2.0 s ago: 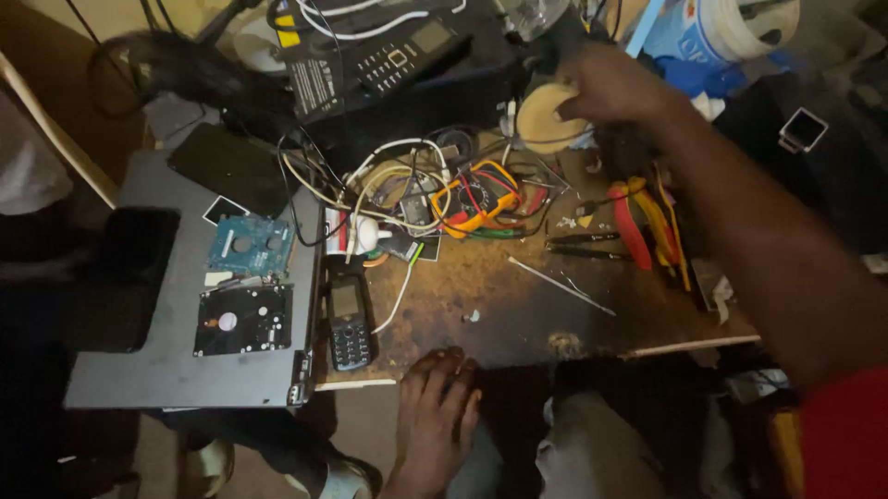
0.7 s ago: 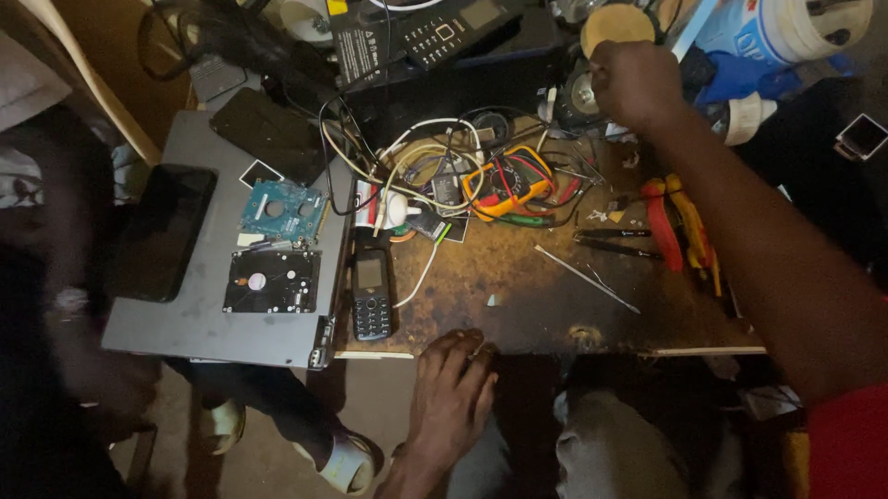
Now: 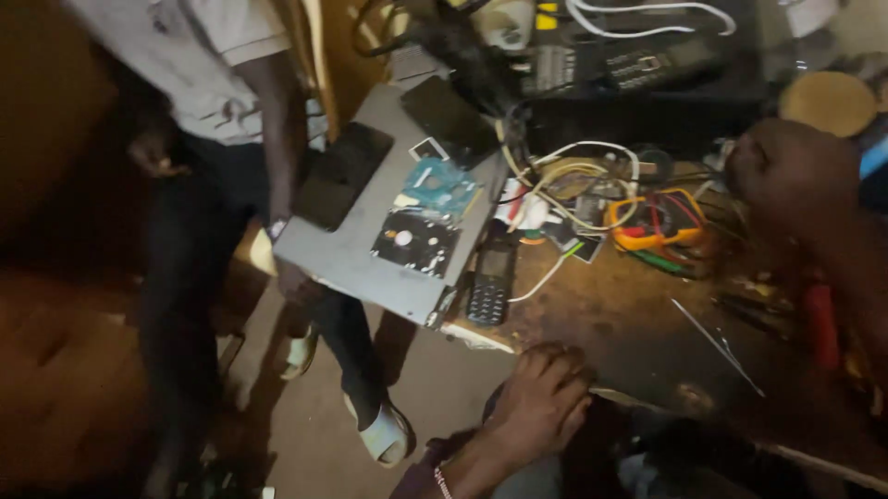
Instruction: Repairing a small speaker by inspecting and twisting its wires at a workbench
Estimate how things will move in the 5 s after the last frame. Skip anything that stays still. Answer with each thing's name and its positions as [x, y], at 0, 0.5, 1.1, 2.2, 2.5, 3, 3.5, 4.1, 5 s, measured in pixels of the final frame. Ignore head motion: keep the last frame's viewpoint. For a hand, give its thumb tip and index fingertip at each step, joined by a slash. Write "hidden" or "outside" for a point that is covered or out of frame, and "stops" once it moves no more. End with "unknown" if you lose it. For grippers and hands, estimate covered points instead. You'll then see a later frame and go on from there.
small round speaker with thin wires: hidden hidden [651, 161] [661, 162] [686, 151] [741, 182] [626, 392] [591, 387] [568, 357]
small yellowish metal bracket: hidden hidden hidden [666, 138] [700, 122] [754, 146] [649, 365] [607, 378] [664, 331]
left hand: [589, 398]/[594, 375] [586, 392]/[596, 370] [587, 388]/[598, 366] [591, 388]/[600, 366] [590, 388]/[599, 366] [591, 389]/[600, 361] [624, 456]/[594, 346] [617, 416]/[600, 352] [597, 384]/[573, 329]
right hand: [747, 149]/[754, 153] [658, 150]/[666, 153] [668, 141]/[658, 140] [706, 125]/[687, 137] [725, 125]/[738, 131] [777, 142]/[771, 147] [667, 386]/[651, 356] [626, 389]/[613, 351] [693, 336]/[685, 319]

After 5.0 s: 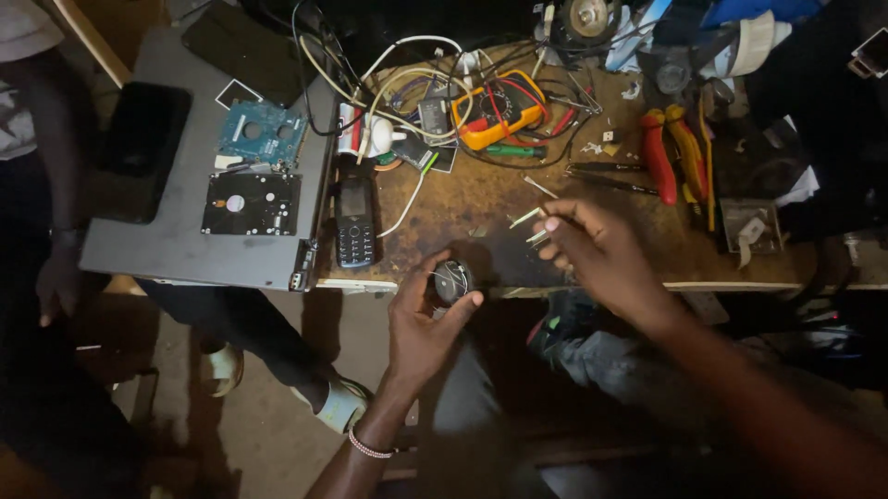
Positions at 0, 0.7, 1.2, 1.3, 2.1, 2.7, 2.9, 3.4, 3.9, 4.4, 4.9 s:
small round speaker with thin wires: [451, 281] [448, 282] [467, 297] [474, 300] [485, 306] stops
small yellowish metal bracket: [529, 226] [524, 37] [534, 56] stops
left hand: [481, 297]/[446, 253] [473, 294]/[445, 252] [500, 311]/[472, 271] [494, 311]/[470, 279] [475, 305]/[482, 281] [472, 308]/[467, 282] [473, 307]/[466, 281] [473, 311]/[466, 287] [477, 312]/[467, 289] [472, 307]/[470, 280] [483, 310]/[473, 291]
right hand: [549, 221]/[543, 208] [558, 13]/[548, 17] [539, 346]/[522, 316] [512, 342]/[503, 285] [499, 321]/[489, 276] [507, 312]/[500, 288] [507, 308]/[501, 292] [521, 296]/[502, 282] [517, 292]/[505, 284] [529, 287]/[512, 289] [518, 312]/[515, 306]

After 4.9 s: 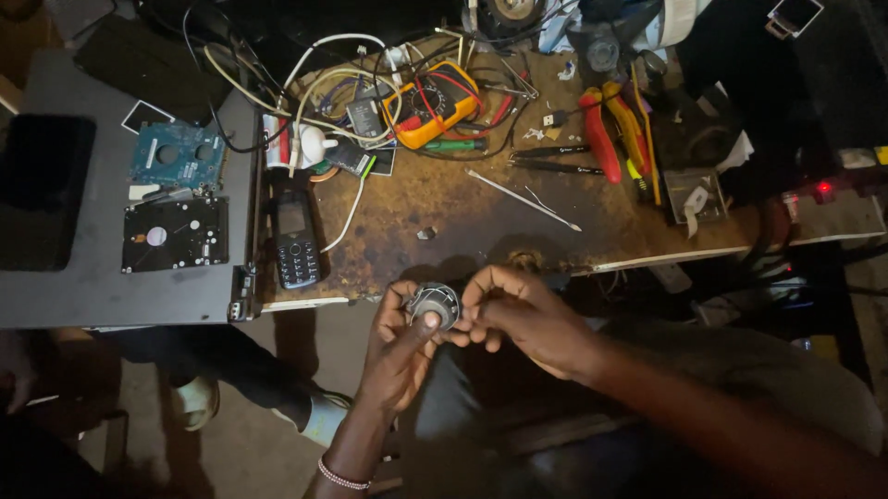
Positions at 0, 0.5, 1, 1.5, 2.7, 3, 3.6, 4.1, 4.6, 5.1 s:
small round speaker with thin wires: [434, 306] [433, 306] [435, 308] [425, 309] [425, 305] [416, 301] [433, 313] [441, 324] [445, 323] [421, 307]
left hand: [435, 317]/[426, 297] [441, 317]/[424, 290] [446, 321]/[425, 298] [424, 322]/[425, 281] [429, 315]/[420, 276] [412, 307]/[411, 274] [417, 310]/[428, 282] [451, 323]/[448, 292] [451, 327]/[450, 294] [413, 306]/[419, 274]
right hand: [472, 314]/[469, 308] [457, 322]/[463, 306] [461, 312]/[466, 299] [488, 294]/[476, 283] [474, 305]/[472, 310] [477, 297]/[476, 300] [475, 300]/[473, 295] [460, 310]/[452, 297] [486, 283]/[483, 279] [466, 309]/[458, 300]

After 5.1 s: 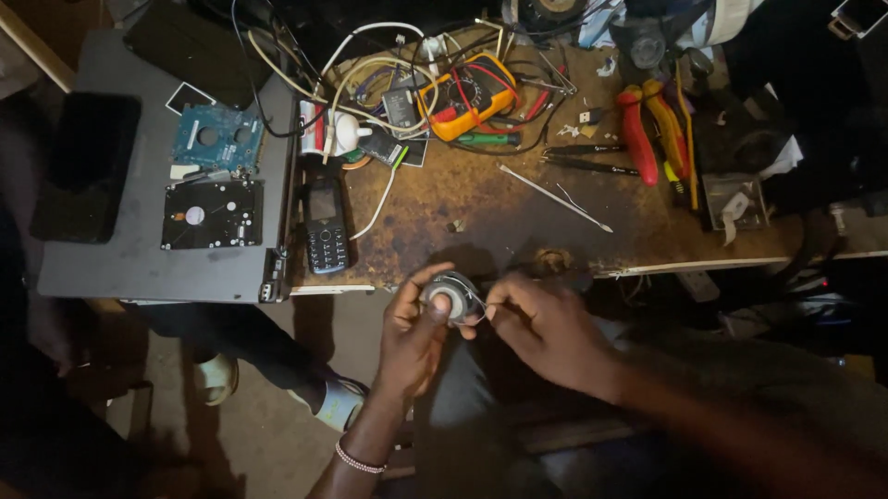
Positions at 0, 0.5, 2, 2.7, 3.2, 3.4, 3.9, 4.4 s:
small round speaker with thin wires: [450, 299] [453, 302] [453, 312] [459, 314] [451, 310] [452, 310] [460, 312] [464, 316]
left hand: [442, 298]/[448, 267] [441, 300]/[441, 278] [436, 292]/[459, 287] [444, 294]/[469, 296] [426, 289]/[458, 289] [431, 291]/[456, 285] [448, 299]/[464, 290] [454, 298]/[473, 292]
right hand: [496, 304]/[488, 294] [481, 310]/[482, 288] [489, 316]/[482, 302] [495, 301]/[487, 302] [493, 308]/[485, 301] [482, 314]/[482, 306] [485, 315]/[496, 317] [488, 314]/[495, 325]

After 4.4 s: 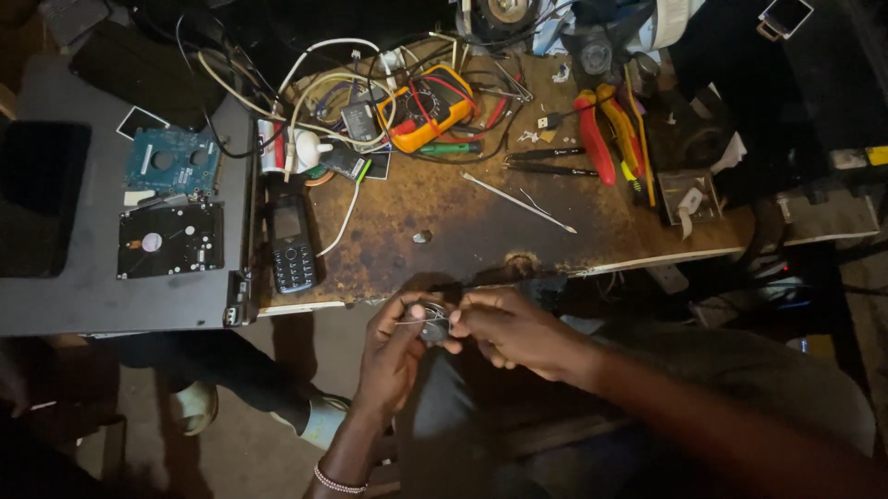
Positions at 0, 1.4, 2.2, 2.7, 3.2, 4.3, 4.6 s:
right hand: [455, 321]/[463, 332] [456, 337]/[459, 333] [622, 144]/[529, 166] [583, 158]/[526, 175] [558, 195]/[543, 170] [514, 230]/[519, 236] [464, 282]/[458, 296]

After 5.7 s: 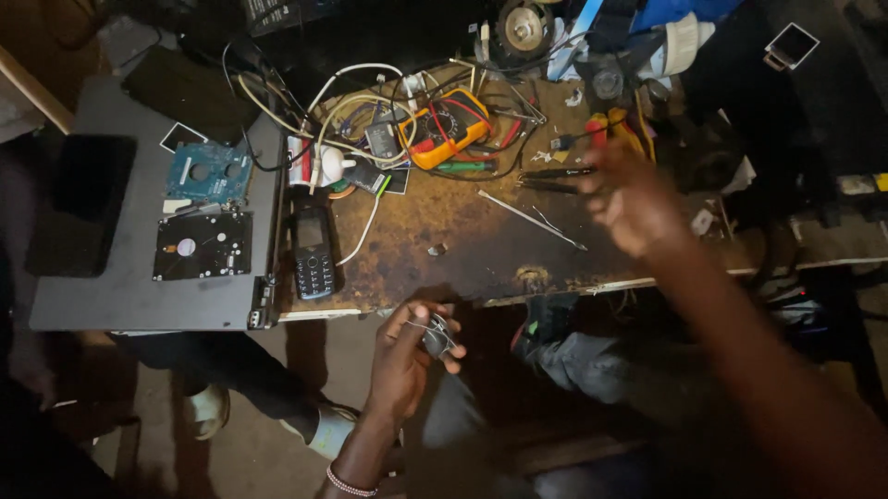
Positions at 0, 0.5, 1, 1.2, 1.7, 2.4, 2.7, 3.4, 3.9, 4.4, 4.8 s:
small round speaker with thin wires: [437, 337] [426, 315] [432, 318] [432, 322] [432, 331] [437, 333] [440, 334] [440, 326] [436, 321] [434, 332] [442, 343]
left hand: [423, 309]/[443, 314] [418, 303]/[427, 322] [421, 302]/[443, 313] [427, 318]/[437, 313] [412, 305]/[437, 308] [422, 310]/[441, 300] [424, 312]/[443, 298] [439, 327]/[448, 299] [432, 316]/[443, 299] [438, 331]/[442, 322] [436, 326]/[443, 308]
right hand: [602, 143]/[595, 147] [417, 359]/[403, 363] [408, 368]/[403, 379] [447, 354]/[421, 335] [526, 172]/[518, 180] [449, 311]/[445, 309] [448, 314]/[448, 312] [489, 232]/[480, 234] [455, 352]/[457, 364] [455, 342]/[455, 331] [464, 332]/[445, 315]

